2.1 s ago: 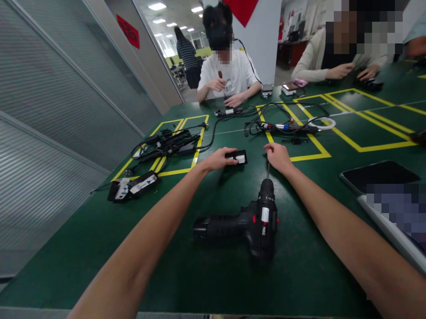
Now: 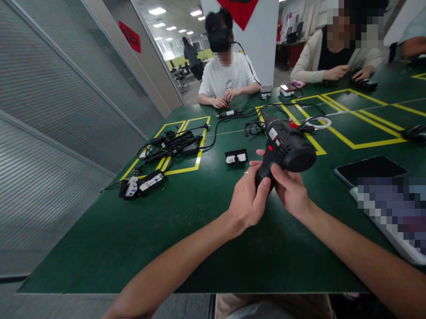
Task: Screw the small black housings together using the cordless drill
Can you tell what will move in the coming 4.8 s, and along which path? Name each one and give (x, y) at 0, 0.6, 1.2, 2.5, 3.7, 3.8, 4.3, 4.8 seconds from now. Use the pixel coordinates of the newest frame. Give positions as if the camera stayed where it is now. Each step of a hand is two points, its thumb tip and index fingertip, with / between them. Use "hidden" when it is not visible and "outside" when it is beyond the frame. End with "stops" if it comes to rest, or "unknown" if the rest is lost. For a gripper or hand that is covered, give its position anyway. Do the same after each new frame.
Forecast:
black and red cordless drill: (280, 152) (295, 161) (284, 172) (276, 179) (279, 177) (279, 175) stops
left hand: (272, 180)/(272, 168) (239, 161)/(239, 153) (242, 152)/(244, 150) (242, 156)/(245, 150) stops
right hand: (271, 167)/(265, 157) (276, 164)/(271, 160) (267, 178)/(266, 178) (257, 188)/(255, 179) (263, 185)/(261, 183) stops

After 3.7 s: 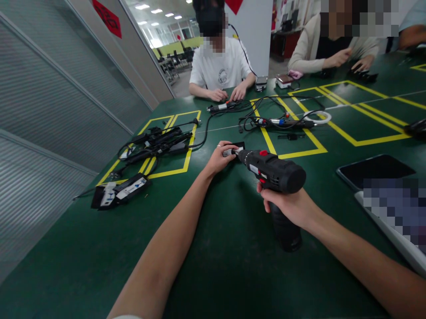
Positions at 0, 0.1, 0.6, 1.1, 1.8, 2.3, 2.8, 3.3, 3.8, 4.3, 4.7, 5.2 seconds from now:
black and red cordless drill: (277, 179) (277, 177) (275, 178) (276, 177) (275, 172) stops

